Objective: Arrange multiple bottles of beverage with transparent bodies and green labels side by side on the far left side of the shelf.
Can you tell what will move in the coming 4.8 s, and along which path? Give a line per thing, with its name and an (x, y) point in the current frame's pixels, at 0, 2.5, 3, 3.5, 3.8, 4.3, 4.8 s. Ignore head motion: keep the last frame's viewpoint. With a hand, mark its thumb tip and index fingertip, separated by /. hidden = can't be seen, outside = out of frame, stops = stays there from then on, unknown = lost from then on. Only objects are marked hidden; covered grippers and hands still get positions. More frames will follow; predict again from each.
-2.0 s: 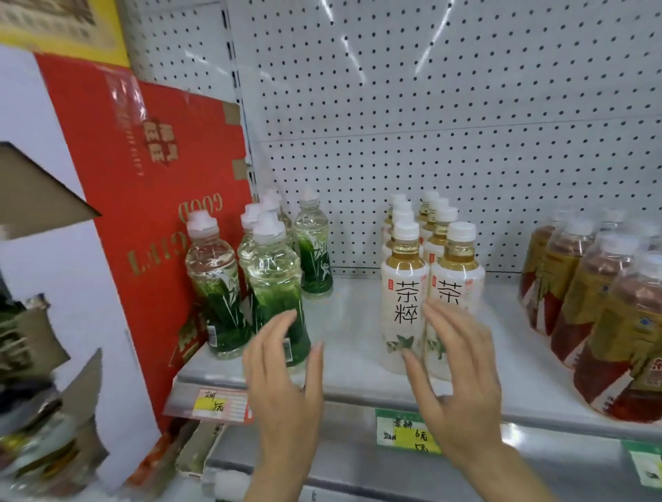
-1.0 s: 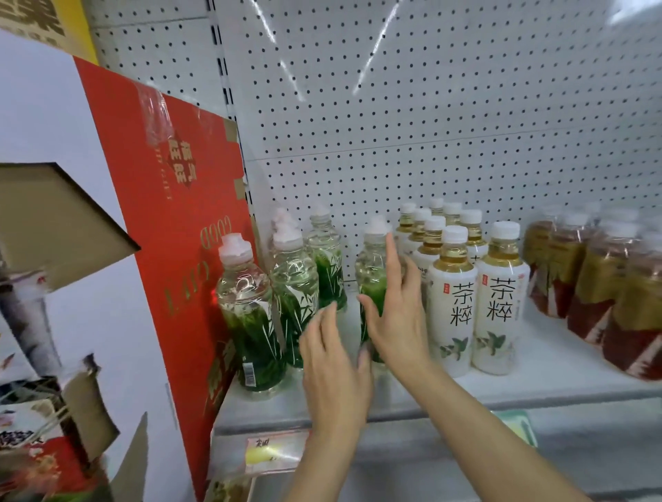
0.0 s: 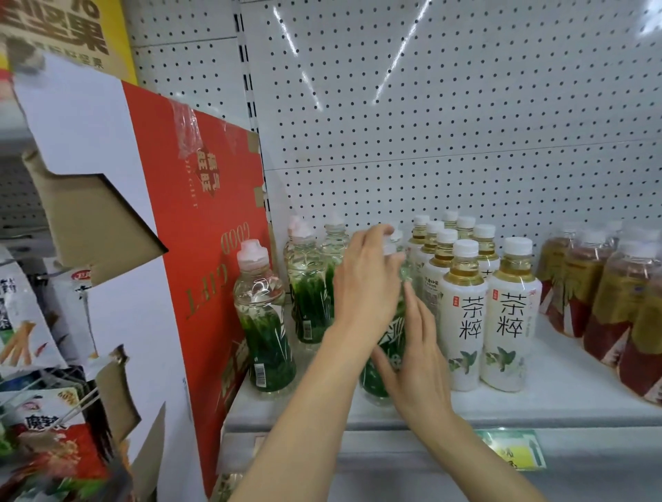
clear bottle with green label: (385, 326) (394, 309) stops
clear bottle with green label: (308, 285) hidden hidden hidden (249, 288) stops

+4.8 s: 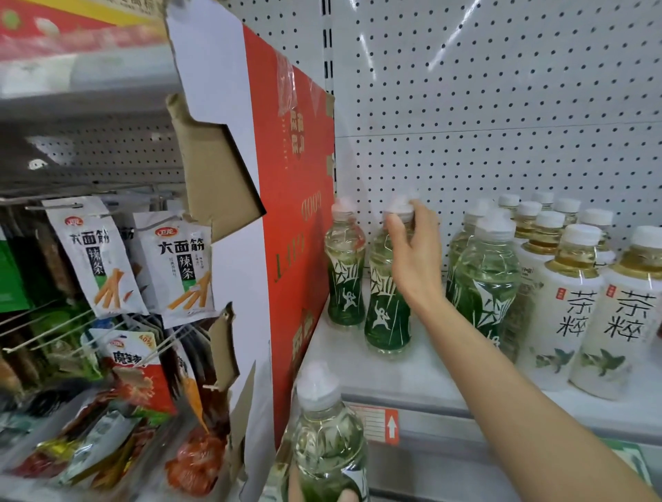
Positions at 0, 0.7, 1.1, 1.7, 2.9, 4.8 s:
clear bottle with green label: (461, 254) (461, 254) (461, 254) (461, 254) (461, 254) (417, 264)
clear bottle with green label: hidden hidden hidden (351, 294) (340, 292) (363, 239)
clear bottle with green label: (486, 288) (486, 288) (486, 288) (486, 288) (486, 288) (390, 334)
clear bottle with green label: hidden (347, 286) (346, 281) hidden (377, 242) (377, 242)

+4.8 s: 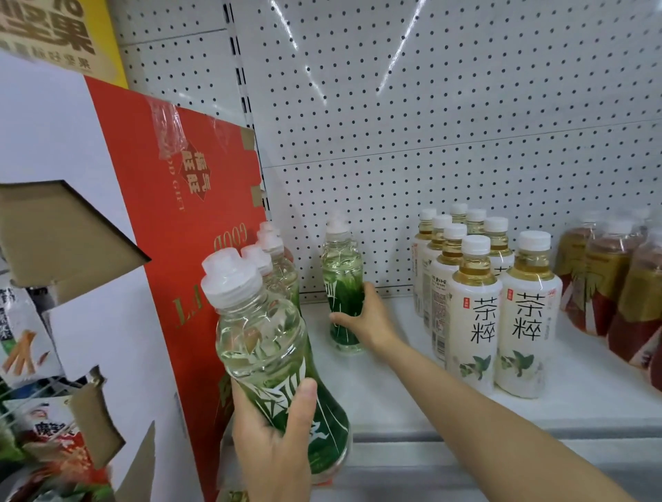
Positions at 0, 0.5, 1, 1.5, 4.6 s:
clear bottle with green label: (265, 277) (265, 277) (265, 277) (265, 277) (295, 328)
clear bottle with green label: (281, 373) (269, 367) (257, 360) (296, 381) (346, 330)
clear bottle with green label: hidden hidden (381, 235) (379, 260) (323, 256)
right hand: (326, 314)/(349, 289) (333, 226)/(340, 222) (369, 196)/(384, 192) (362, 194)/(372, 187) (367, 274)/(335, 284)

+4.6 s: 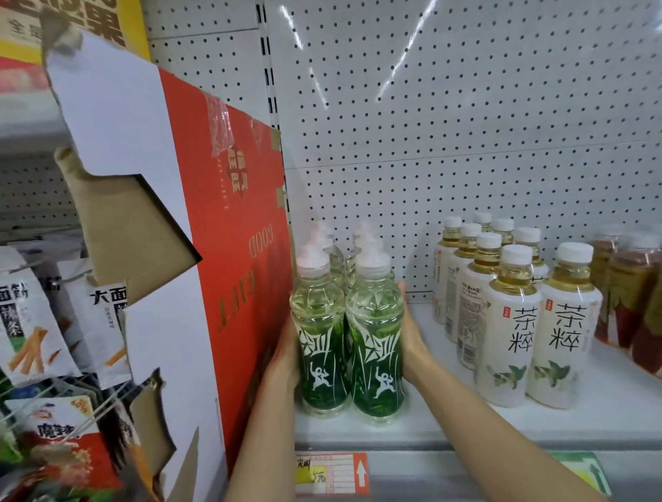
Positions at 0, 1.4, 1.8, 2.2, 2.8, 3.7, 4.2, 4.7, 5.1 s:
left hand: (300, 300)/(322, 311) (337, 367)/(299, 318) (334, 361)/(307, 324) (421, 390)/(389, 342) (530, 359)/(474, 306) (534, 356)/(471, 312) outside outside outside
right hand: (398, 280)/(363, 289) (357, 359)/(388, 306) (373, 344)/(377, 311) (491, 382)/(498, 361) (538, 352)/(590, 299) (583, 380)/(588, 345) outside outside outside

